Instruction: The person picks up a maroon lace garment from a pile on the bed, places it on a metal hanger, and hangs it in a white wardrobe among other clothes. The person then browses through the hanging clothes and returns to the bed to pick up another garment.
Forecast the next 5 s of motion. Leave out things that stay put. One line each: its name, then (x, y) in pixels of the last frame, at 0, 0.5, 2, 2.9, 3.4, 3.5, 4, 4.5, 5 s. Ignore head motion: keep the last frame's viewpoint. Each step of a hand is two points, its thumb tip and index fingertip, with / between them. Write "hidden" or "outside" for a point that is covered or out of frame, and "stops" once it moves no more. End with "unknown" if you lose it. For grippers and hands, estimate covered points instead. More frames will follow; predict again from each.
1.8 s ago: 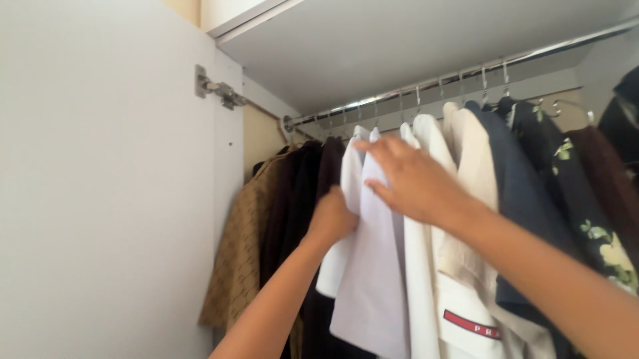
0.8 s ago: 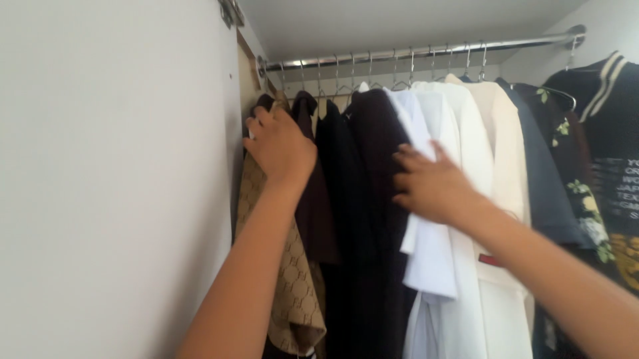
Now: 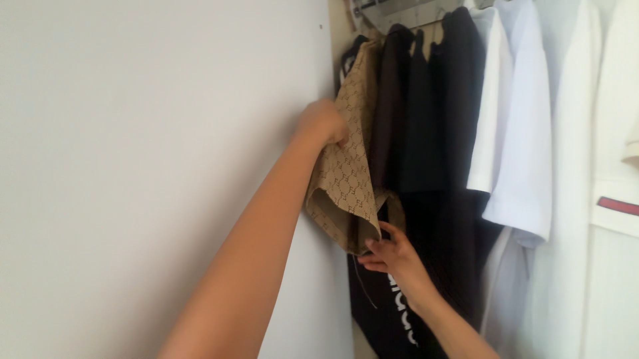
tan monogram shirt: (347, 165) (364, 154) (339, 177) (336, 145) stops
dark maroon T-shirt: (389, 120) (389, 120) (389, 120) (396, 120) (396, 127) (413, 136) (423, 61) stops
black T-shirt: (424, 130) (424, 130) (424, 130) (412, 128) (413, 131) (417, 123) (420, 118) (408, 131) (399, 139)
left hand: (345, 142)/(334, 128) (304, 148)/(310, 114) (280, 211)/(289, 204) (372, 161)/(362, 162) (330, 138)/(325, 135) (377, 138)/(358, 130) (385, 155)/(371, 94) (363, 151)/(387, 89) (356, 197)/(361, 205)
right hand: (370, 238)/(383, 225) (351, 261)/(351, 244) (339, 278)/(332, 253) (393, 208)/(405, 199) (406, 193)/(405, 197) (394, 188)/(402, 190) (406, 196)/(409, 175) (399, 201)/(414, 174) (394, 226)/(392, 219)

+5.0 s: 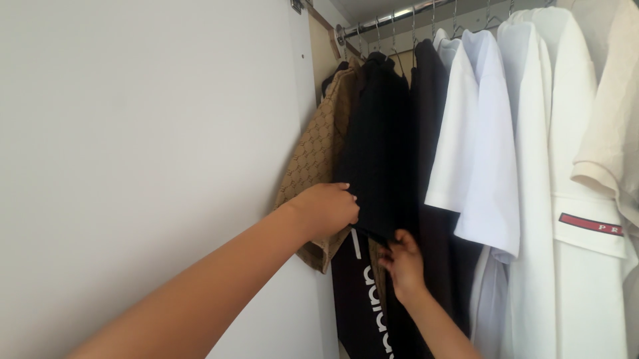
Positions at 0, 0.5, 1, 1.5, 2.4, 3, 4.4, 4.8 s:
black T-shirt: (379, 160) (375, 142) (375, 142) (375, 142) (375, 142) (375, 142) hidden hidden
dark brown long-sleeved top: (427, 189) (445, 217) (388, 226) (401, 239) (401, 239) (401, 239) hidden hidden
white T-shirt: (452, 140) (452, 140) (452, 140) (451, 154) (440, 139) (440, 139) hidden hidden
left hand: (348, 213)/(354, 221) (395, 212)/(405, 211) (380, 209)/(366, 195) (428, 175)/(407, 165) (422, 135)/(432, 101) outside outside outside
right hand: (390, 242)/(388, 235) (438, 276)/(475, 262) (445, 282)/(446, 281) (497, 216)/(474, 205) (596, 222)/(581, 214) outside outside outside

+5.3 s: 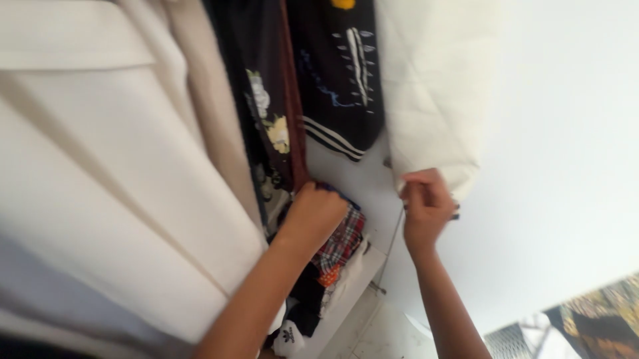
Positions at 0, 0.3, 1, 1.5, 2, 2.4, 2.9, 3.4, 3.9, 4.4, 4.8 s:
left hand: (332, 208)/(331, 212) (345, 235)/(336, 241) (421, 318)/(412, 316) outside outside outside outside outside outside outside outside
right hand: (413, 176)/(405, 178) (482, 232)/(473, 230) outside outside outside outside outside outside outside outside outside

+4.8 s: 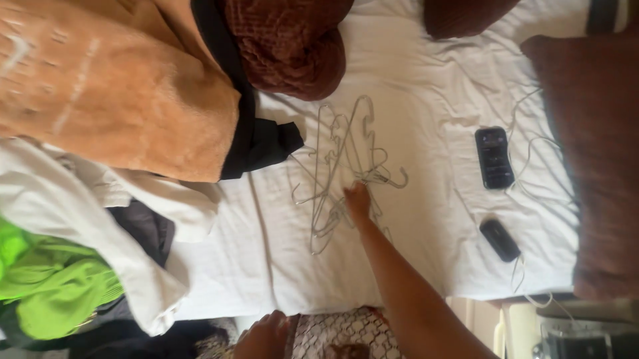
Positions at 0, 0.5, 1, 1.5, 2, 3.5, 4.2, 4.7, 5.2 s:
single metal hanger: (344, 194) (317, 221) (305, 242) (322, 239) (316, 239) (285, 275) (307, 260) (313, 270) (323, 254)
bunch of metal hangers: (341, 165) (341, 165) (344, 180) (363, 181) (338, 223) (301, 267) (314, 250) (324, 261) (341, 230)
left hand: (284, 320)/(281, 323) (315, 219)/(311, 212) (297, 231)/(307, 251) (318, 233)/(324, 236) (320, 229)/(318, 226) (273, 272)/(275, 262) (308, 253)/(307, 246) (311, 256)/(314, 249) (338, 244)/(330, 229)
right hand: (346, 188)/(354, 187) (329, 238)/(321, 237) (366, 167)/(370, 169) (396, 188)/(397, 189) (345, 234)/(336, 232) (344, 196)/(338, 193) (339, 224)/(341, 221) (358, 207)/(368, 201) (362, 235)/(353, 238)

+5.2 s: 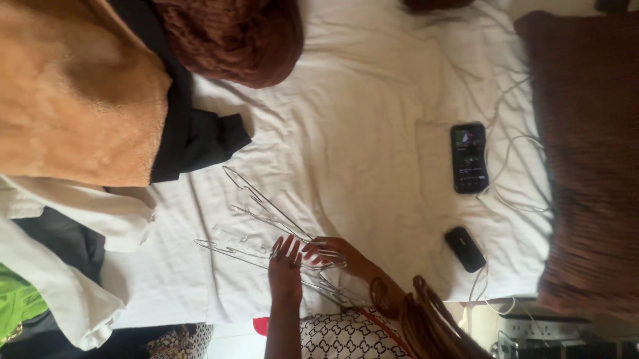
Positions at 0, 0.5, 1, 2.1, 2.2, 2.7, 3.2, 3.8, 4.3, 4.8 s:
single metal hanger: (275, 264) (335, 182) (254, 260) (221, 248) (211, 267) (191, 265) stops
bunch of metal hangers: (290, 244) (371, 187) (335, 179) (335, 179) (335, 179) (335, 179) hidden hidden hidden hidden
multicolored patterned jacket with dark lining: (175, 344) (175, 344) (175, 344) (175, 344) (175, 344) (175, 344) (175, 344) (118, 355) outside outside
left hand: (289, 256)/(283, 237) (339, 185)/(332, 169) (244, 273)/(227, 255) outside outside outside outside outside outside outside
right hand: (315, 247)/(307, 249) (408, 173)/(391, 178) (295, 263)/(291, 249) (214, 296)/(205, 287) (185, 335)/(175, 328) outside outside outside outside outside

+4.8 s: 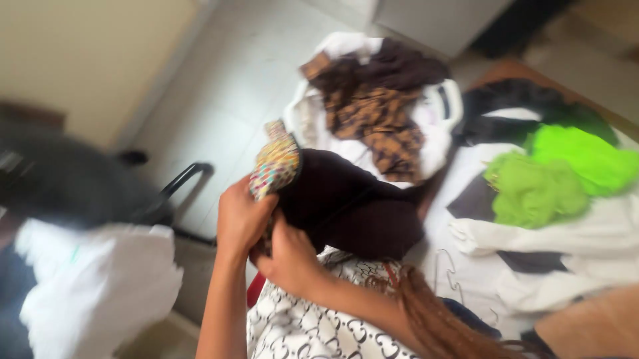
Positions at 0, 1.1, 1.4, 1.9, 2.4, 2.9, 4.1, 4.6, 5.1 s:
multicolored patterned jacket with dark lining: (319, 194) (200, 268) (252, 248) (263, 228) (264, 230) (235, 258) (287, 207) (299, 196) (320, 192)
left hand: (271, 196)/(267, 182) (178, 284)/(181, 258) (185, 255)/(147, 225) (212, 231)/(189, 223) (205, 236)/(204, 214) (75, 290)/(98, 280) (200, 214)/(188, 196) (261, 230)/(273, 226) (203, 219)/(207, 212)
right hand: (253, 247)/(269, 209) (127, 273)/(46, 259) (168, 239)/(111, 213) (176, 285)/(136, 248) (175, 300)/(171, 270) (243, 259)/(240, 207) (272, 180)/(252, 172) (235, 216)/(191, 219) (278, 216)/(213, 222)

